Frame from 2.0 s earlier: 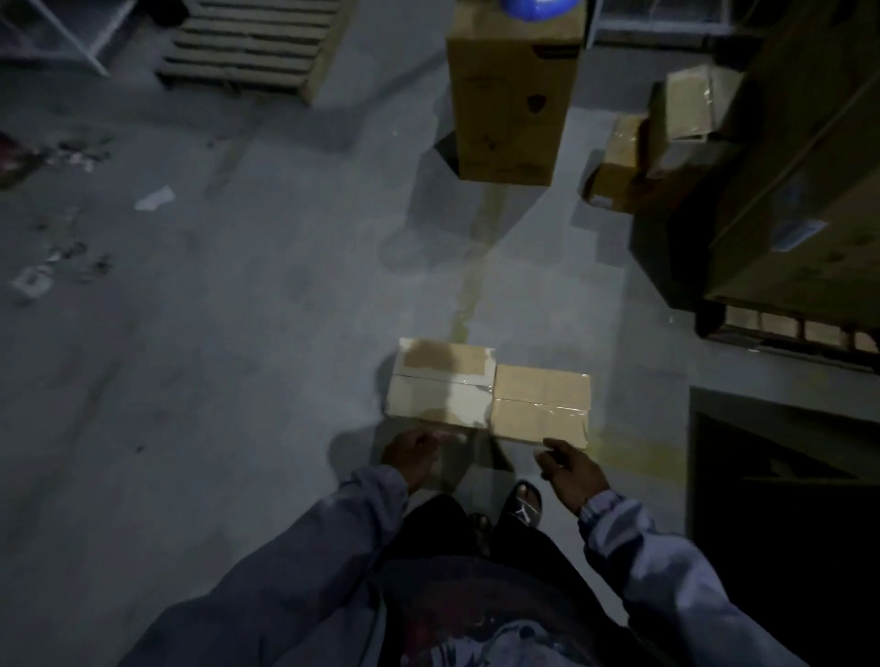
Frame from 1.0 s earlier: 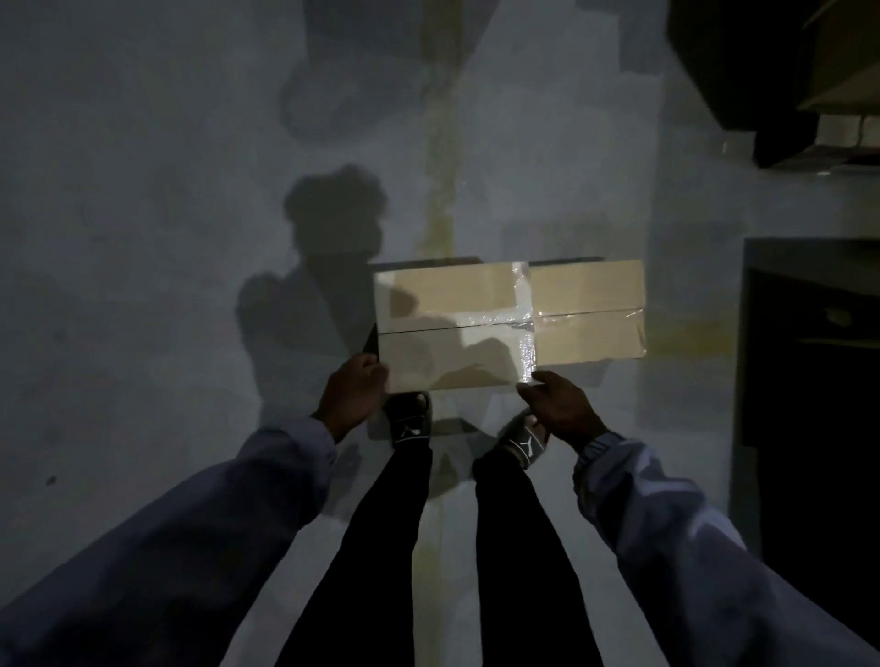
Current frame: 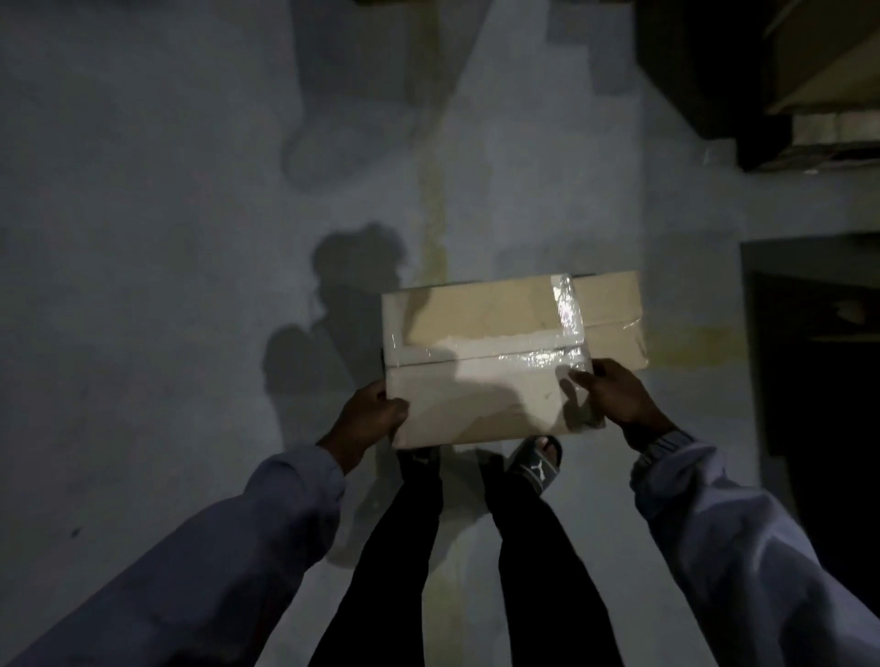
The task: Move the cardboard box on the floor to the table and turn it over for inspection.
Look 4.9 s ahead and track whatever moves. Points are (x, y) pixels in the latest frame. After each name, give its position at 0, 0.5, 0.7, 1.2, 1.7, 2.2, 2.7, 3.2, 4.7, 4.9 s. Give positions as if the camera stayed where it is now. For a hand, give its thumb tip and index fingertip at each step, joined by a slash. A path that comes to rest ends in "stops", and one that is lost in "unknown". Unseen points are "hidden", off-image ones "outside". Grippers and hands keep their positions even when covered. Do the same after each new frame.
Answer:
taped PICO cardboard box: (488, 362) (754, 536) outside hidden hidden hidden hidden hidden hidden hidden
left hand: (407, 411)/(413, 396) (498, 488)/(479, 432) (556, 546)/(518, 445) outside unknown
right hand: (571, 370)/(569, 384) (875, 523)/outside outside outside outside outside unknown

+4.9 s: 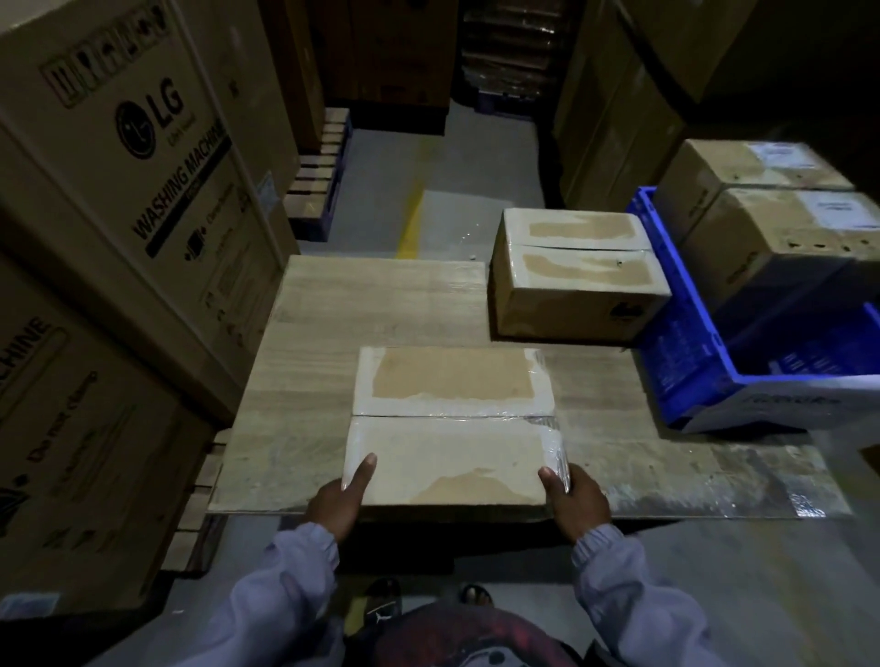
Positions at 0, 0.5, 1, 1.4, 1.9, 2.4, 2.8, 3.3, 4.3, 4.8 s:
left hand: (372, 454)/(362, 483) (328, 416)/(337, 448) (345, 413)/(342, 408) (343, 400)/(344, 398) (313, 480)/(329, 474) (351, 442)/(347, 447) (350, 455)/(348, 452) (320, 482)/(321, 491) (350, 423)/(342, 391) (364, 416)/(351, 386)
right hand: (542, 472)/(553, 473) (570, 431)/(559, 424) (558, 417)/(561, 390) (557, 405)/(560, 383) (569, 450)/(542, 461) (547, 446)/(548, 434) (538, 451)/(538, 438) (570, 477)/(542, 491) (557, 420)/(565, 376) (555, 421)/(560, 395)

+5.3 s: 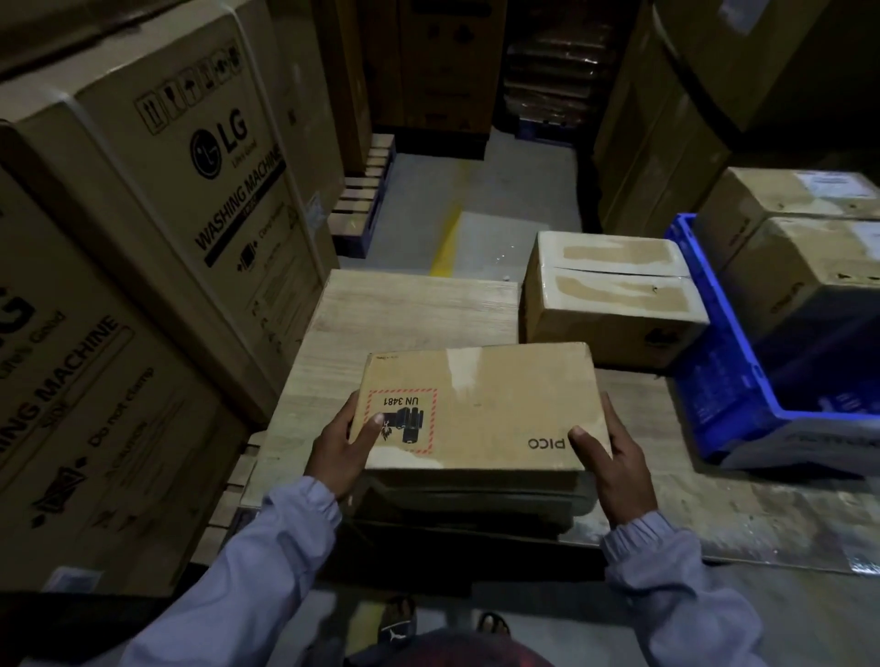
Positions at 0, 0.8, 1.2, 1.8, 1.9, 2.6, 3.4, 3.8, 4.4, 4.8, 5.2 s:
taped PICO cardboard box: (476, 429) (473, 398) (450, 400) (464, 403) (464, 402) (489, 395) (453, 402) (446, 414) (455, 401) (496, 395) (444, 411)
left hand: (380, 413)/(378, 396) (439, 359)/(408, 326) (378, 359)/(370, 337) (381, 379)/(381, 352) (380, 379)/(381, 352) (404, 399)/(411, 383) (361, 377)/(373, 373) (353, 411)/(361, 408) (358, 421)/(361, 422) (407, 441)/(391, 437) (374, 393)/(378, 386)
right hand: (576, 429)/(588, 381) (476, 419)/(459, 377) (517, 414)/(535, 392) (533, 408)/(544, 375) (536, 408)/(542, 375) (555, 380)/(581, 330) (491, 482)/(506, 394) (521, 458)/(548, 424) (534, 425)/(554, 370) (484, 420)/(507, 358) (506, 451)/(520, 391)

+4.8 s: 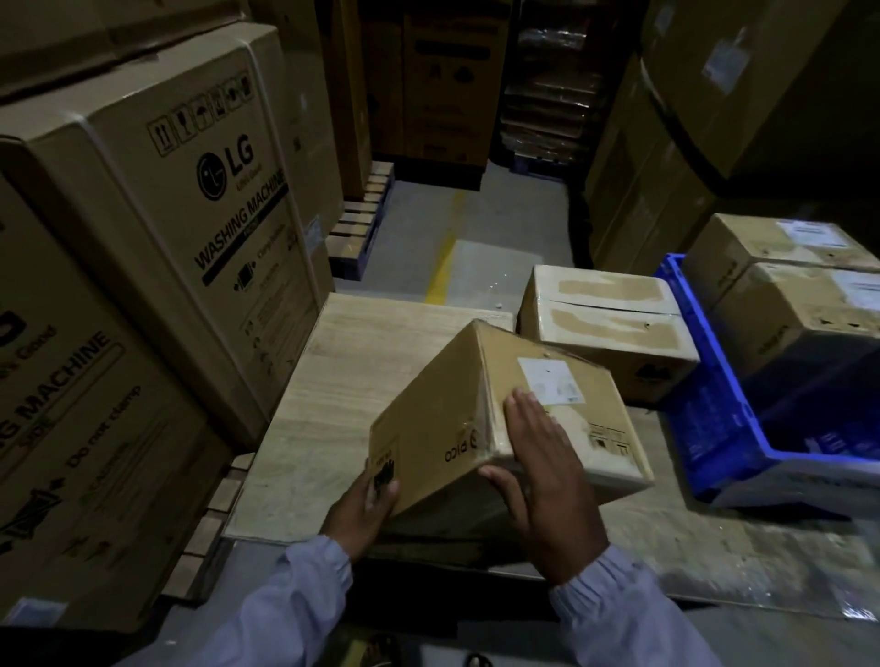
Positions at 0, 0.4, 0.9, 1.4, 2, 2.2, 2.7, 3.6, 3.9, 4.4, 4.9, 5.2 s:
taped PICO cardboard box: (495, 429) (444, 444) (436, 450) (437, 451) (450, 490) (452, 491) (454, 493) (446, 477) (451, 485) (448, 485) (449, 484) (450, 475)
left hand: (403, 473)/(386, 467) (376, 424)/(377, 416) (325, 453)/(357, 473) (375, 483)/(362, 472) (399, 504)/(373, 459) (398, 499)/(374, 455) (408, 497)/(411, 413) (412, 472)/(378, 418) (378, 499)/(361, 459) (373, 507)/(364, 474) (383, 508)/(385, 470) (386, 501)/(389, 463)
right hand: (485, 457)/(509, 394) (505, 487)/(519, 426) (499, 515)/(504, 497) (505, 486)/(505, 481) (503, 492)/(522, 458) (505, 489)/(521, 455) (518, 528)/(534, 525) (511, 539)/(526, 503) (512, 521)/(562, 466) (519, 520)/(552, 481) (507, 521)/(544, 479) (511, 508)/(547, 467)

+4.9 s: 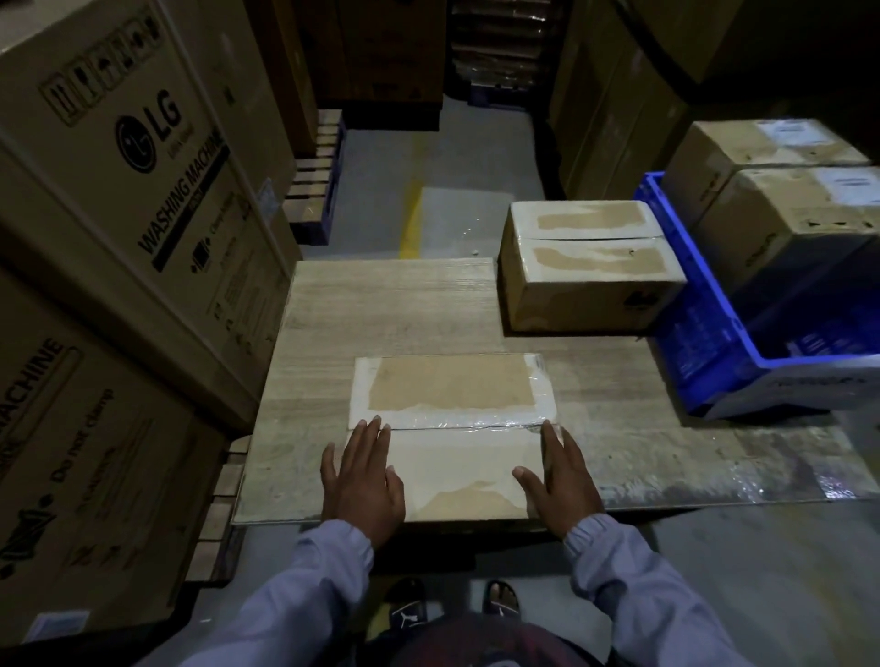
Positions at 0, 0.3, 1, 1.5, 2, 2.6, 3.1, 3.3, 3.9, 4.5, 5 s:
taped PICO cardboard box: (452, 439) (453, 430) (453, 423) (453, 423) (453, 423) (453, 423) (453, 425) (453, 419) (460, 384) stops
left hand: (390, 474)/(387, 436) (392, 466)/(389, 429) (411, 449)/(404, 421) (418, 430)/(405, 392) (416, 404)/(397, 363) (396, 378)/(368, 348) (371, 369)/(363, 386) (363, 353)/(354, 370) (358, 353)/(359, 354) (367, 406)/(337, 380) (403, 403)/(412, 366)
right hand: (516, 466)/(546, 421) (518, 454)/(548, 408) (503, 443)/(506, 421) (493, 431)/(505, 389) (483, 392)/(496, 357) (500, 370)/(526, 332) (526, 359)/(533, 368) (530, 341)/(536, 353) (555, 341)/(564, 348) (553, 403)/(568, 373) (490, 405)/(485, 380)

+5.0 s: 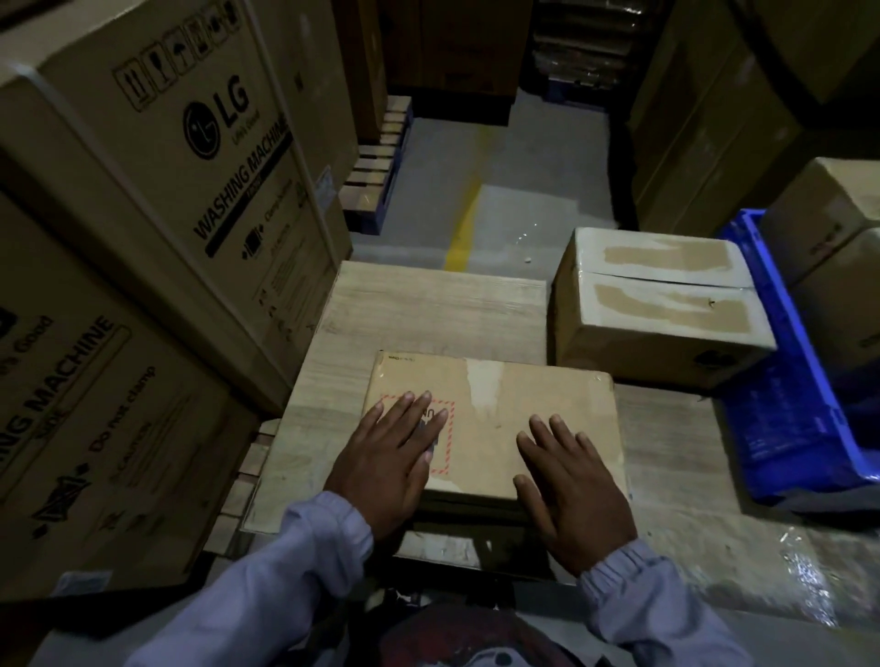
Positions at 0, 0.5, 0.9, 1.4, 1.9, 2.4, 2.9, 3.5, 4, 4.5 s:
taped PICO cardboard box: (490, 440) (492, 438) (492, 438) (488, 440) (491, 455) (483, 442) (482, 461) stops
left hand: (425, 455)/(441, 412) (443, 445)/(448, 388) (445, 402)/(444, 356) (406, 358)/(375, 363) (378, 341)/(391, 386) (390, 440)/(370, 435) (394, 480)/(371, 424) (409, 470)/(418, 443) (430, 438)/(427, 395) (434, 418)/(427, 371)
right hand: (521, 477)/(520, 442) (521, 436)/(527, 400) (543, 405)/(552, 368) (572, 384)/(608, 376) (600, 382)/(600, 400) (584, 473)/(600, 460) (554, 501)/(594, 463) (525, 484)/(529, 458) (521, 443)/(534, 425) (522, 424)/(540, 386)

